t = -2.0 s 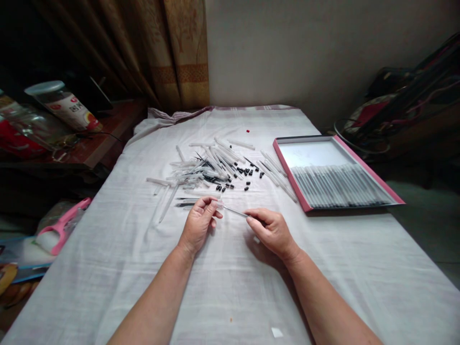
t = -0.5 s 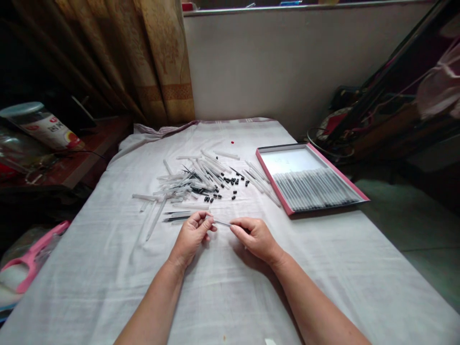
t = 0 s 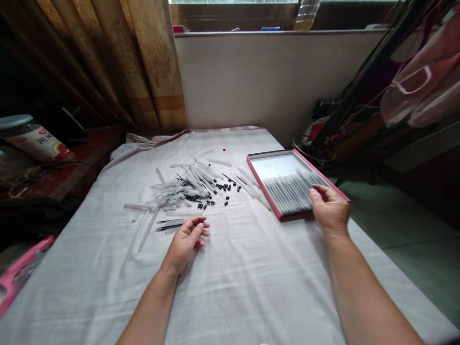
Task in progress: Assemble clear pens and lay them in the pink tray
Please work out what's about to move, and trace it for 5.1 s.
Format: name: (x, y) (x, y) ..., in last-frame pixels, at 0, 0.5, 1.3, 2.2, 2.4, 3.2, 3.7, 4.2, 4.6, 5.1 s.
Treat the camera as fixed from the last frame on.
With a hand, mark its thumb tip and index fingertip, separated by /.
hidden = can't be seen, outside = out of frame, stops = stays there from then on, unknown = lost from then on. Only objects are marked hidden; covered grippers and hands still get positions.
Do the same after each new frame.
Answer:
clear pen: (308, 188) (321, 182) hidden hidden hidden hidden hidden hidden hidden hidden
clear pen: hidden hidden (242, 187) (222, 195) (212, 219) (175, 228) (179, 229) (191, 234) (184, 221) (188, 233)
black ink refill: hidden hidden hidden hidden hidden (180, 179) (208, 188) (213, 221) hidden hidden
left hand: (207, 224)/(205, 220) (208, 225)/(206, 221) (203, 225)/(203, 221) (205, 227)/(205, 219) (209, 233)/(210, 219) (179, 224)/(180, 219) (183, 228)/(186, 220) (193, 234)/(198, 226) (182, 234)/(188, 226) (190, 233)/(193, 224)
right hand: (313, 189)/(312, 186) (327, 184)/(326, 183) (244, 191)/(240, 189) (221, 199)/(221, 198) (220, 220)/(218, 220) (185, 185)/(182, 186) (212, 189)/(210, 185) (223, 211)/(216, 215) (202, 237)/(198, 215) (228, 205)/(226, 203)

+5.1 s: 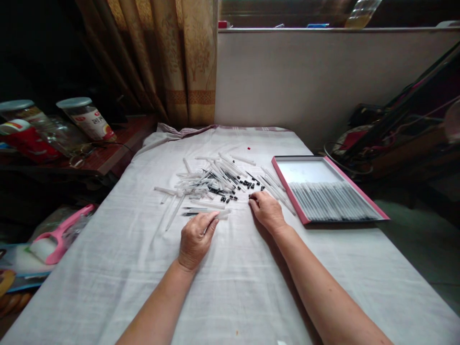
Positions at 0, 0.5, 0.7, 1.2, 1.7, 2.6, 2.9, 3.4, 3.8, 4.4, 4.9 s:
clear pen: (213, 220) (228, 225) (228, 224) (232, 227) (233, 226) (234, 227) (234, 226) (233, 226) (233, 223) (233, 227) (244, 212)
small black end plug: (250, 198) (243, 221) (243, 220) (243, 224) (244, 225) (244, 227) (244, 226) hidden hidden hidden hidden
left hand: (216, 221)/(219, 214) (225, 228)/(228, 221) (226, 228)/(229, 221) (227, 231)/(231, 224) (228, 231)/(232, 225) (228, 231)/(232, 225) (228, 231)/(232, 225) (229, 230)/(229, 223) (222, 225)/(220, 227) (228, 226)/(225, 225) (198, 193)/(198, 188)
right hand: (251, 201)/(249, 200) (244, 224)/(242, 221) (244, 224)/(242, 222) (245, 227)/(241, 228) (246, 228)/(242, 226) (247, 228)/(244, 231) (246, 228)/(244, 229) (249, 225)/(247, 232) (254, 220)/(252, 230) (239, 232)/(236, 228) (253, 219)/(246, 215)

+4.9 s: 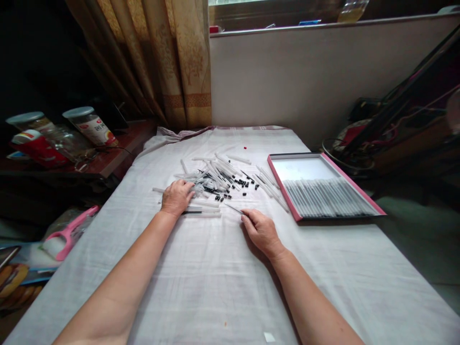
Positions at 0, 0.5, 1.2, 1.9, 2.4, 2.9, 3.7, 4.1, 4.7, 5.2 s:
clear pen: (236, 210) (236, 210) (229, 222) (225, 227) (225, 228) (301, 184) (354, 189) hidden hidden hidden
clear pen: hidden hidden hidden hidden hidden hidden hidden hidden (258, 176) (249, 174)
clear pen cap: hidden (196, 192) (213, 219) (216, 227) (218, 228) hidden hidden hidden hidden hidden
left hand: (193, 193)/(194, 187) (198, 195)/(200, 193) (211, 221)/(216, 217) (217, 230)/(220, 226) (217, 230)/(221, 228) (212, 221)/(212, 207) (214, 221)/(217, 216) stops
right hand: (244, 217)/(238, 213) (244, 217)/(237, 212) (239, 225)/(232, 221) (234, 231)/(230, 229) (232, 230)/(229, 230) (311, 193)/(308, 191) (363, 196)/(358, 194) (339, 182)/(336, 179) (256, 179)/(255, 178) (251, 181)/(249, 180)

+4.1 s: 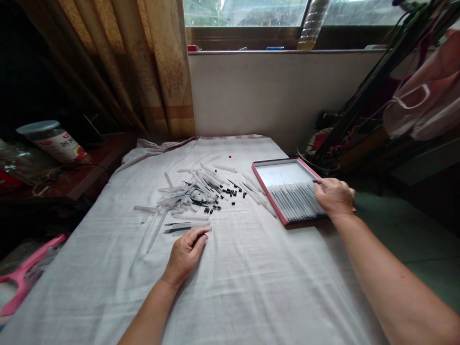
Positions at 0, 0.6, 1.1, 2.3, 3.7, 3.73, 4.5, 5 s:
clear pen: hidden (244, 184) (236, 183) (186, 227) (176, 228) (176, 228) (189, 227) (196, 234)
black ink refill: hidden hidden hidden hidden (196, 217) (197, 218) (214, 215) (211, 222)
left hand: (204, 237)/(208, 232) (202, 236)/(208, 232) (202, 237)/(207, 229) (184, 231)/(187, 223) (180, 228)/(182, 221) (180, 228)/(183, 221) (187, 231)/(191, 223) (196, 236)/(199, 228)
right hand: (315, 185)/(312, 183) (243, 188)/(242, 187) (238, 191)/(237, 190) (211, 219)/(208, 220) (210, 219)/(210, 221) (212, 218)/(212, 220) (235, 202)/(241, 204) (223, 212)/(226, 214)

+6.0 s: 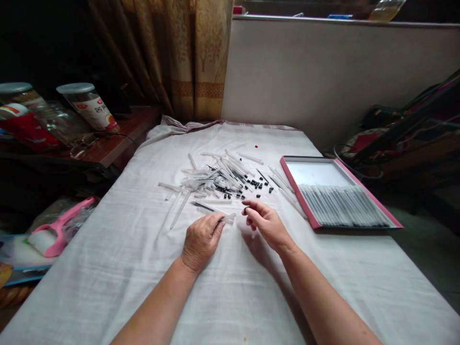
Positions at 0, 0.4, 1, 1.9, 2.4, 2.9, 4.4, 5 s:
clear pen: (224, 219) (231, 223) (236, 225) (238, 228) (239, 229) (237, 227) (234, 221) (234, 222)
small black end plug: (244, 212) (251, 217) (246, 223) (248, 226) (248, 226) (246, 226) (253, 220) (252, 220)
left hand: (223, 223)/(225, 217) (229, 228)/(231, 222) (232, 231)/(235, 223) (233, 233)/(236, 227) (234, 233)/(237, 227) (232, 232)/(235, 225) (222, 224)/(222, 225) (220, 224)/(220, 224)
right hand: (244, 208)/(240, 206) (252, 218)/(249, 216) (247, 224)/(244, 221) (250, 225)/(246, 229) (249, 225)/(250, 235) (249, 231)/(244, 226) (255, 223)/(251, 220) (254, 222)/(251, 221)

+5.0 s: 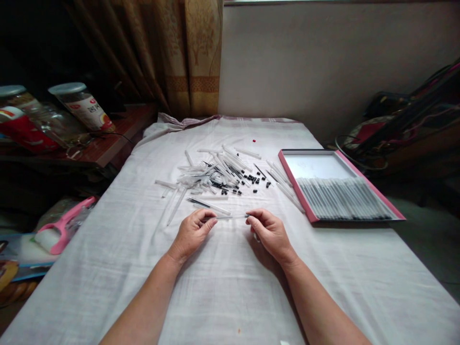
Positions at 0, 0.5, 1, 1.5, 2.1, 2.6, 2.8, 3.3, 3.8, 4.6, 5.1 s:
clear pen: (229, 218) (230, 218) (240, 209) (240, 210) (239, 220) (232, 226) (232, 228) (245, 214) (346, 190) hidden hidden
clear pen cap: hidden hidden hidden (191, 189) (218, 213) (222, 225) (223, 226) hidden hidden hidden hidden
left hand: (215, 220)/(216, 220) (219, 222)/(220, 220) (200, 207)/(202, 202) (192, 193)/(193, 191) (217, 217)/(219, 212) (222, 227)/(226, 224) (223, 228)/(227, 226) (221, 218)/(219, 202) (222, 221)/(224, 214) stops
right hand: (249, 217)/(246, 217) (248, 218)/(245, 212) (248, 219)/(244, 216) (248, 219)/(242, 212) (249, 224)/(241, 222) (242, 232)/(238, 232) (241, 231)/(236, 234) (255, 218)/(247, 216) (350, 195)/(349, 195) (311, 179)/(307, 177) (267, 175)/(273, 170)

